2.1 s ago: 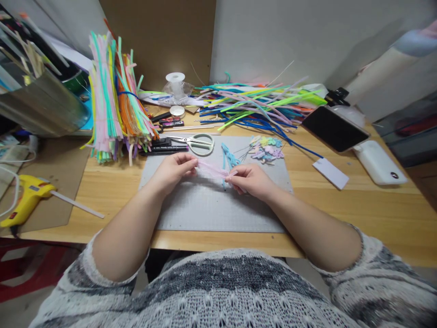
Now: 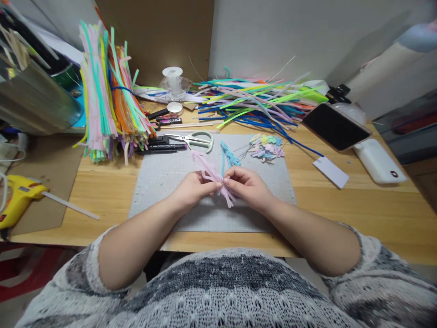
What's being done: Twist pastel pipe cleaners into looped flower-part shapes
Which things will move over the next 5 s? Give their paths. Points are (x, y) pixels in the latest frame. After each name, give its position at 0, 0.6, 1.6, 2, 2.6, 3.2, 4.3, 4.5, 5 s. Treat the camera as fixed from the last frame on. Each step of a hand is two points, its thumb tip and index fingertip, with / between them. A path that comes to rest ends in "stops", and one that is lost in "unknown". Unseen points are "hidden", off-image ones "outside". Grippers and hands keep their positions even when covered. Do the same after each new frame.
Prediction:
left hand: (225, 186)/(220, 189) (224, 180)/(222, 182) (224, 180)/(221, 178) (224, 180)/(222, 183) (221, 177)/(219, 179) (220, 177)/(217, 179) (218, 174)/(215, 187) (221, 184)/(218, 190) (223, 190)/(221, 190)
right hand: (223, 181)/(225, 183) (226, 180)/(222, 181) (220, 182)/(217, 183) (220, 180)/(226, 178) (223, 184)/(218, 181) (222, 186)/(221, 184) (218, 186)/(211, 184) (223, 191)/(218, 196) (218, 190)/(220, 193)

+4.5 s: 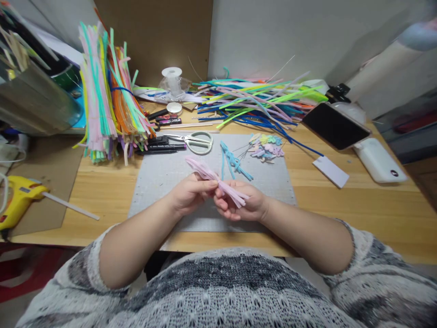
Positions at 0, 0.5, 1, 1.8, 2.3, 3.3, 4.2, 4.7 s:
pink looped pipe cleaner bundle: (213, 179) (213, 180) (212, 177) (213, 179) (213, 178) (212, 172) (216, 172) (217, 170)
left hand: (220, 184)/(217, 190) (222, 190)/(221, 190) (222, 185)/(222, 184) (223, 189)/(222, 187) (223, 190)/(223, 192) (222, 184)/(220, 183) (225, 187)/(223, 183) (227, 182)/(222, 180)
right hand: (222, 191)/(218, 196) (218, 190)/(219, 192) (221, 178)/(226, 185) (220, 183)/(219, 186) (221, 188)/(221, 190) (217, 183)/(220, 185) (221, 184)/(221, 187) (222, 183)/(223, 188)

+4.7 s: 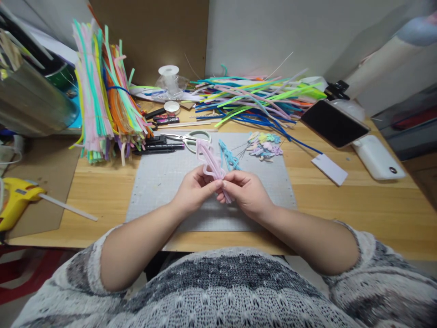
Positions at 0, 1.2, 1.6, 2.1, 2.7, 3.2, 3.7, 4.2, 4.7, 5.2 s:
pink looped pipe cleaner bundle: (215, 169) (208, 171) stops
left hand: (225, 181)/(220, 180) (215, 174)/(214, 174) (201, 160)/(198, 164) (202, 161)/(201, 165) (208, 173)/(204, 175) (215, 177)/(211, 176) (217, 180)/(214, 180) (216, 178)/(217, 184) (217, 179)/(217, 181) (200, 158)/(197, 162)

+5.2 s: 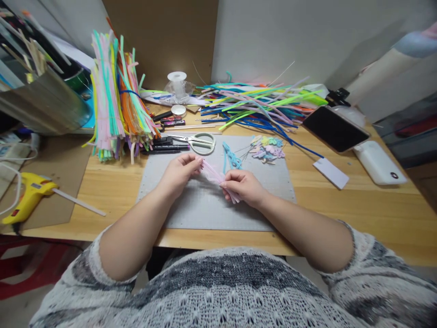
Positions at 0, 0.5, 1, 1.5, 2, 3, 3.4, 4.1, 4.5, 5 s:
pink looped pipe cleaner bundle: (213, 174) (214, 174) (215, 175) (217, 168) (211, 170) (215, 197) (217, 193) (216, 188) (216, 181) (214, 181)
left hand: (206, 158)/(202, 162) (205, 160)/(201, 163) (214, 167)/(212, 170) (224, 177)/(223, 175) (220, 174)/(218, 177) (218, 201)/(219, 201) (225, 197)/(219, 196) (224, 187)/(218, 189) (223, 180)/(215, 183) (220, 182)/(216, 185)
right hand: (220, 185)/(227, 188) (222, 184)/(228, 186) (220, 184)/(226, 187) (221, 178)/(225, 182) (219, 180)/(221, 184) (225, 200)/(226, 200) (227, 197)/(227, 194) (224, 185)/(222, 188) (224, 188)/(225, 193) (223, 189)/(224, 192)

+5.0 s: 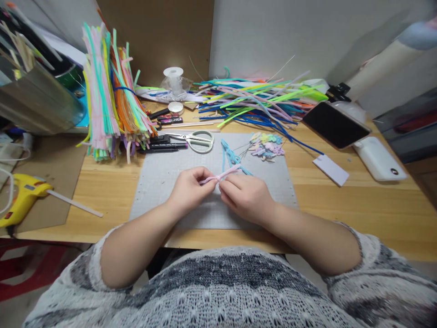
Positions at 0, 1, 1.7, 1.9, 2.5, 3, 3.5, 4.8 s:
pink looped pipe cleaner bundle: (213, 179) (214, 181) (214, 180) (210, 181) (214, 187) (218, 197) (209, 191) (216, 186)
left hand: (219, 181)/(215, 184) (222, 180)/(214, 183) (221, 179)/(212, 184) (219, 177)/(212, 183) (217, 189)/(214, 194) (221, 201)/(220, 205) (219, 185)/(213, 189) (217, 188)/(216, 190)
right hand: (222, 188)/(223, 191) (221, 182)/(221, 189) (222, 188)/(217, 187) (232, 183)/(224, 184) (221, 190)/(222, 192) (220, 198)/(225, 197) (223, 184)/(217, 185) (219, 186)/(222, 188)

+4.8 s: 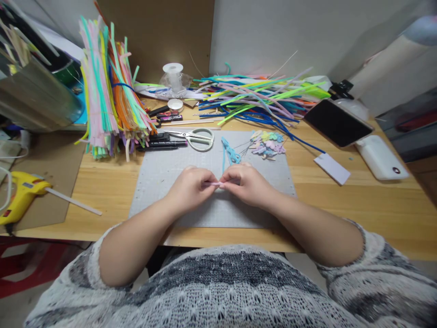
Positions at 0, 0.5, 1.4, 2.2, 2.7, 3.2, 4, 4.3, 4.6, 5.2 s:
pink looped pipe cleaner bundle: (216, 184) (215, 155) (212, 172) (212, 169) (215, 175) (216, 178) (211, 166) (210, 154) (205, 163) (210, 167)
left hand: (217, 186)/(216, 189) (197, 165)/(195, 154) (213, 166)/(208, 168) (208, 161)/(206, 161) (215, 169)/(211, 170) (214, 168)/(211, 175) (198, 152)/(193, 162) (212, 165)/(206, 153) (217, 171)/(215, 173) (220, 175)/(217, 180)
right hand: (219, 185)/(222, 187) (225, 167)/(228, 169) (217, 180)/(223, 188) (217, 176)/(225, 183) (217, 179)/(221, 183) (217, 182)/(225, 185) (220, 172)/(221, 173) (225, 167)/(222, 171) (220, 174)/(217, 179) (215, 185)/(222, 188)

